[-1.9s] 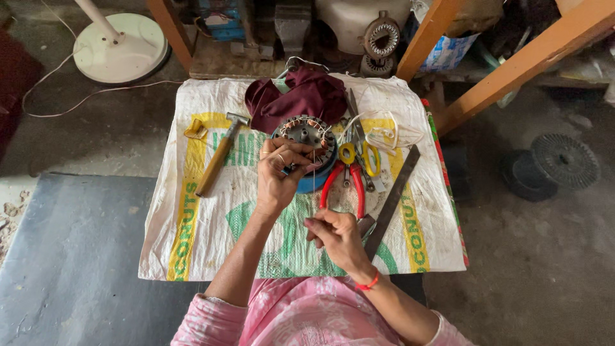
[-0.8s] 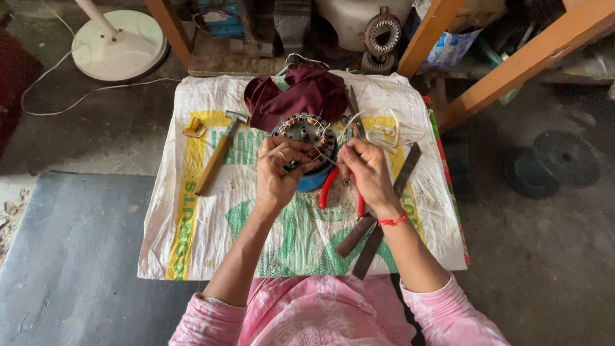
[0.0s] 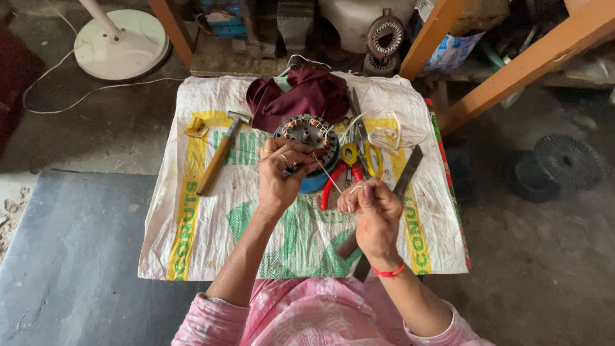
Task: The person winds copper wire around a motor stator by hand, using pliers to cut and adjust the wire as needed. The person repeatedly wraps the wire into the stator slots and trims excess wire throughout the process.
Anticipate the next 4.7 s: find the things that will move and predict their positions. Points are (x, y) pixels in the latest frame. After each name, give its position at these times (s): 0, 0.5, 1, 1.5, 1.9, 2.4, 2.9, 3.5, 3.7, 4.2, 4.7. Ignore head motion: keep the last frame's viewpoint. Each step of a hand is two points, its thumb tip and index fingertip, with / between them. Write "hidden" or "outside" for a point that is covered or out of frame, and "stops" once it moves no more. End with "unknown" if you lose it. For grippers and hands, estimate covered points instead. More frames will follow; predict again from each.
white binding string: (330, 177) (325, 166) (322, 162) (326, 163) (321, 160) (319, 155) (323, 160) (316, 145) (314, 149) (321, 164) (324, 150)
left hand: (315, 168)/(312, 160) (314, 165)/(312, 159) (314, 166)/(311, 158) (315, 164)/(313, 158) (314, 164)/(312, 158) (315, 163)/(309, 153) (314, 164)/(305, 148) (316, 162)/(309, 143) (315, 163)/(309, 142) (316, 162)/(309, 140) (318, 164)/(316, 146)
right hand: (362, 192)/(354, 203) (355, 173)/(347, 174) (315, 172)/(331, 160) (339, 155)/(343, 165) (327, 169)/(330, 168) (327, 114)/(326, 134) (338, 152)/(338, 168) (315, 92)/(321, 112) (306, 101)/(314, 120) (338, 159)/(340, 175) (343, 110)/(345, 130)

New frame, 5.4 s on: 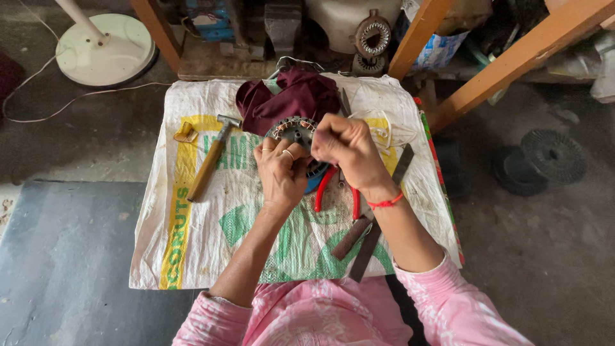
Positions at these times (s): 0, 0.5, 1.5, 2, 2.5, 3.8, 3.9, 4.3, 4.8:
white binding string: (312, 159) (346, 176) (339, 198) (325, 173) (318, 167) stops
right hand: (314, 137)/(320, 153) (381, 191)/(378, 201) (392, 177)/(399, 187) (338, 155)/(338, 157) (332, 165)/(333, 158) (328, 169)/(331, 164) (328, 168)/(330, 162) (327, 166)/(323, 163) (324, 164)/(325, 161)

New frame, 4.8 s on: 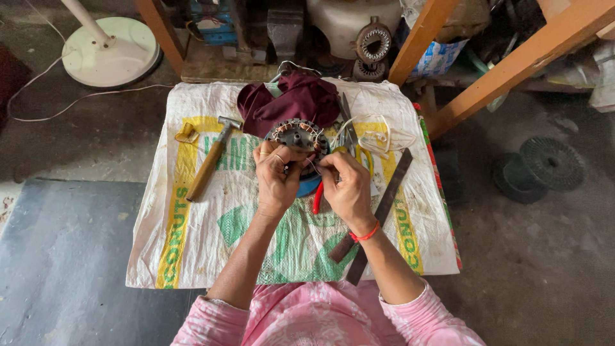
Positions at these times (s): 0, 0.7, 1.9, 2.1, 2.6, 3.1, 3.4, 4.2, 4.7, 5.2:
white binding string: (314, 168) (322, 177) (317, 167) (314, 165) (314, 158) (318, 138) (319, 147) (312, 148) (309, 149) (312, 165)
right hand: (323, 167)/(324, 163) (320, 163)/(322, 159) (334, 162)/(317, 147) (330, 164)/(310, 146) (315, 145)/(314, 138) (333, 112)/(342, 112) (341, 127)/(349, 132) (321, 146)/(332, 144) (319, 145)/(324, 143) (313, 175)/(321, 179)

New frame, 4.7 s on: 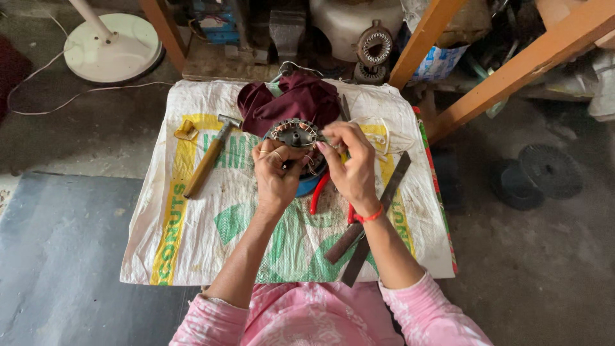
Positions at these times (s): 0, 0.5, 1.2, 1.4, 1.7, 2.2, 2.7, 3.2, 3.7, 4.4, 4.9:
white binding string: (310, 149) (313, 165) (329, 170) (320, 179) (340, 169) (319, 163) (317, 166) (320, 167) (320, 167) (331, 142) (319, 146)
left hand: (307, 160)/(301, 153) (310, 160)/(305, 153) (310, 161)/(306, 150) (310, 159)/(305, 150) (311, 161)/(308, 150) (311, 160)/(307, 150) (310, 160)/(306, 151) (310, 159)/(306, 151) (310, 161)/(306, 152) (312, 163)/(307, 155) (310, 167)/(313, 148)
right hand: (321, 145)/(325, 143) (314, 174)/(321, 179) (336, 190)/(339, 180) (330, 206)/(332, 201) (363, 190)/(366, 190) (334, 171)/(349, 146) (316, 176)/(319, 180) (310, 178)/(328, 167) (315, 180)/(328, 171) (351, 128)/(345, 135) (321, 111)/(331, 124)

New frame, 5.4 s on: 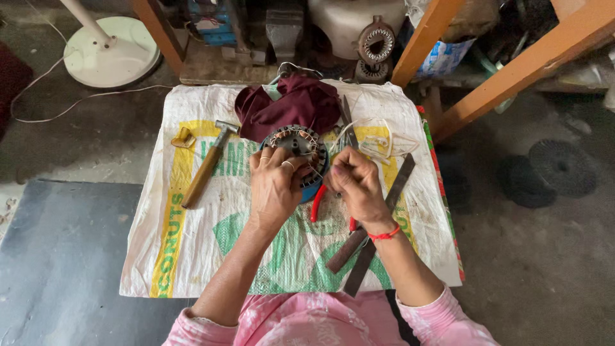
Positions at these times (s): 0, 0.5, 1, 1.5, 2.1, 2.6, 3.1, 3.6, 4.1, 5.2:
white binding string: (316, 173) (315, 154) (314, 172) (319, 162) (320, 156) (311, 179) (314, 168) (314, 170) (316, 173) (320, 182)
right hand: (333, 165)/(338, 176) (314, 106)/(324, 116) (321, 175)/(331, 186) (341, 121)/(348, 135) (314, 102)/(325, 116) (322, 201)/(324, 206) (318, 175)/(317, 163) (319, 175)/(315, 170) (322, 181)/(319, 172) (324, 197)/(330, 185)

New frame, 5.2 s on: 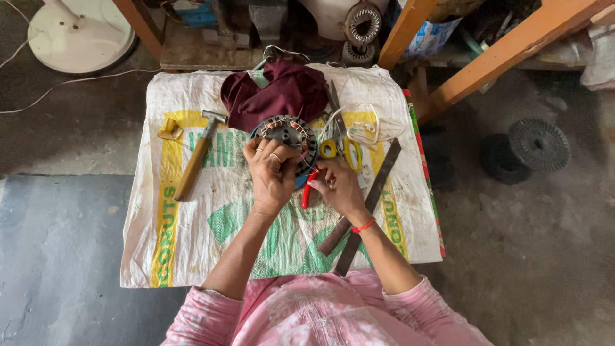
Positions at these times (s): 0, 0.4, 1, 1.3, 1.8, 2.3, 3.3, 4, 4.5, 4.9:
white binding string: (309, 167) (318, 164) (324, 166) (321, 166) (317, 167) (314, 151) (311, 142) (302, 146) (304, 148) (305, 154)
right hand: (314, 181)/(319, 169) (342, 165)/(345, 164) (348, 155)/(351, 153) (342, 155)/(345, 154) (333, 157)/(335, 158) (321, 149)/(324, 151) (318, 144)/(323, 142) (309, 147)/(308, 145) (310, 148)/(309, 143) (322, 155)/(314, 140)

